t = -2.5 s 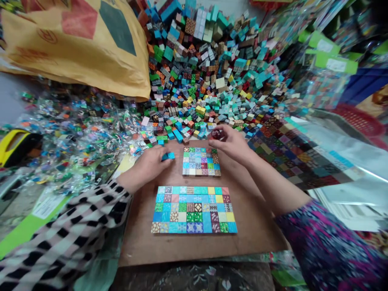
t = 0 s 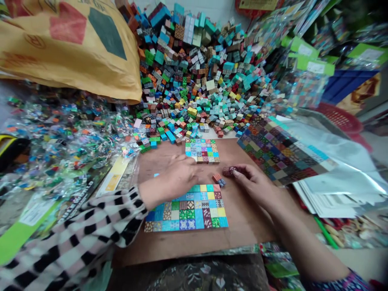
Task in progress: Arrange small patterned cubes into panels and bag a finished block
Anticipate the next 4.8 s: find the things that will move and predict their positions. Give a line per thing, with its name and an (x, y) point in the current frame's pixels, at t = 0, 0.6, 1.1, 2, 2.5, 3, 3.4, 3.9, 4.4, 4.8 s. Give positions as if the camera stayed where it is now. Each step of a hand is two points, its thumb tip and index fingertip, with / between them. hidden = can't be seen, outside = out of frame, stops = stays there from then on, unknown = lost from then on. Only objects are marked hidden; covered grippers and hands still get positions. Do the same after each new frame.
dark red and pink cube cluster: (224, 175) (221, 177) (220, 178) (169, 173) (163, 177) stops
right hand: (234, 171)/(230, 170) (229, 176)/(220, 169) (225, 181)/(212, 176) (171, 181)/(173, 174) (167, 181)/(167, 180) (168, 178)/(167, 179) (174, 144)/(177, 139) (169, 137)/(171, 132) (170, 137)/(170, 134) (169, 138)/(170, 137)

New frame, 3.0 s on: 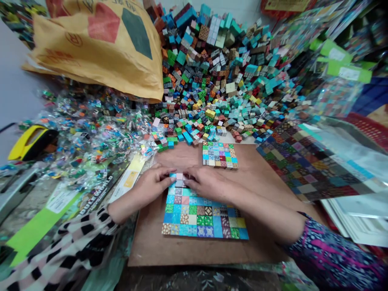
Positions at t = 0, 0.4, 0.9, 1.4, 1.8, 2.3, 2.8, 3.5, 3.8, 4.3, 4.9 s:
blue cube strip: (188, 137) (188, 137) (185, 133) (184, 135) (185, 135) (188, 146) (182, 150) (180, 155) (183, 155) (197, 181) (196, 182)
left hand: (174, 178)/(177, 172) (180, 158)/(181, 156) (179, 150)/(184, 150) (178, 150)/(182, 145) (175, 148)/(177, 139) (181, 151)/(182, 143) (179, 153)/(181, 147) (178, 162)/(184, 157) (175, 163)/(180, 146) (175, 182)/(179, 178) (177, 184)/(179, 179)
right hand: (187, 179)/(184, 180) (192, 145)/(195, 141) (186, 137)/(188, 132) (187, 137)/(186, 134) (187, 138)/(187, 137) (198, 150)/(188, 144) (190, 151)/(186, 151) (183, 162)/(174, 155) (186, 160)/(178, 154) (199, 185)/(193, 180) (199, 179)/(193, 176)

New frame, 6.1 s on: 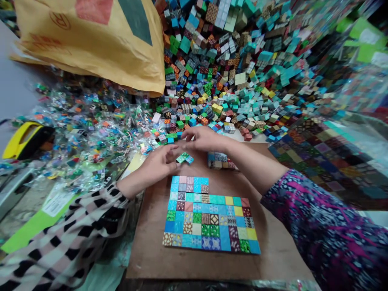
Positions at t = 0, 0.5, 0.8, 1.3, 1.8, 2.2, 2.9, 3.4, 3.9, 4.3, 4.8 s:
green and blue cube cluster: (185, 158) (185, 158) (183, 156) (182, 155) (182, 158) (183, 160) (209, 169) (213, 188) stops
small grey cube: hidden hidden hidden hidden (182, 147) (181, 148) (182, 148) (182, 148) (182, 148) (182, 147) (182, 157)
blue patterned cube cluster: hidden hidden hidden hidden hidden hidden hidden hidden hidden (217, 125) (188, 146)
left hand: (178, 164)/(179, 147) (186, 165)/(190, 149) (186, 160)/(182, 155) (180, 164)/(183, 154) (180, 164)/(183, 154) (179, 167)/(183, 154) (178, 175)/(185, 161) (181, 188)/(185, 178) (185, 159)/(186, 157) (180, 152)/(182, 145) (179, 161)/(177, 158)
right hand: (183, 148)/(180, 143) (195, 120)/(192, 117) (195, 122)/(190, 117) (190, 148)/(188, 144) (188, 162)/(182, 159) (188, 166)/(181, 163) (209, 179)/(202, 168) (216, 189)/(203, 181) (211, 137)/(218, 133) (211, 131)/(216, 125) (183, 147)/(185, 149)

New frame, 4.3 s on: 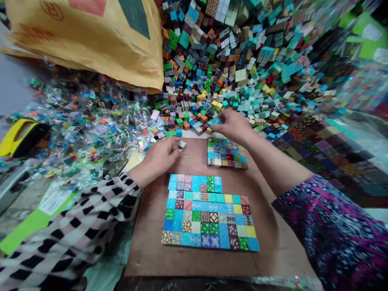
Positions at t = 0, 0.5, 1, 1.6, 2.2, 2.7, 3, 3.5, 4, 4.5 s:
small grey cube: (182, 145) (181, 155) (180, 153) (232, 179) (226, 186) hidden hidden hidden hidden hidden
blue patterned cube cluster: (217, 122) (188, 144) (185, 151) (236, 180) (230, 186) stops
white and yellow cube cluster: hidden hidden hidden hidden hidden hidden hidden (228, 125) (181, 145) (180, 158)
left hand: (179, 150)/(181, 142) (178, 159)/(176, 156) (181, 162)/(177, 146) (189, 187)/(189, 176) (190, 187)/(191, 175) (190, 186)/(191, 173) (190, 185)/(190, 173) (190, 185)/(190, 173) (187, 180)/(188, 173) (182, 177)/(185, 172)
right hand: (211, 129)/(216, 122) (182, 145)/(184, 146) (187, 159)/(174, 148) (235, 186)/(229, 175) (237, 142)/(236, 140) (221, 124)/(228, 118) (223, 124)/(229, 117) (225, 129)/(227, 123) (186, 150)/(181, 142) (223, 127)/(219, 125)

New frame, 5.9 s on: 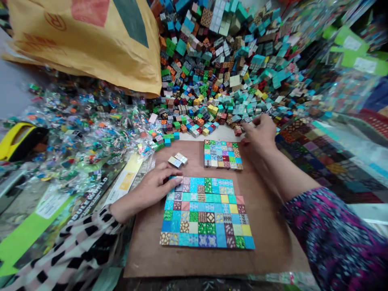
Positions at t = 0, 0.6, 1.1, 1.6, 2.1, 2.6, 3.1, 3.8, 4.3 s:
brown and cream cube pair: (250, 125) (240, 184) (238, 185) (239, 187) hidden hidden hidden hidden hidden
left hand: (180, 178)/(183, 175) (181, 178)/(183, 174) (183, 180)/(184, 175) (197, 190)/(198, 183) (233, 192)/(241, 182) (232, 192)/(238, 186) (168, 183)/(166, 168) (183, 197)/(186, 180) (190, 198)/(193, 182)
right hand: (245, 124)/(248, 123) (239, 189)/(233, 175) (238, 186)/(230, 180) (214, 254)/(211, 212) (207, 247)/(201, 219) (209, 244)/(202, 219) (229, 225)/(239, 192) (214, 235)/(216, 201) (201, 246)/(195, 218)

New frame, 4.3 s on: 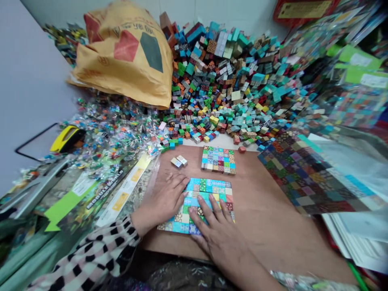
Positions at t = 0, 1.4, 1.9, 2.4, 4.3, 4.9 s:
small patterned cube panel: (218, 160) (218, 160) (218, 160) (218, 160) (215, 156) (193, 202)
left hand: (185, 193)/(190, 180) (188, 196)/(192, 183) (183, 194)/(188, 180) (180, 191)/(185, 177) (210, 140)/(207, 145) (181, 186)/(180, 181)
right hand: (191, 234)/(188, 210) (257, 235)/(261, 210) unknown

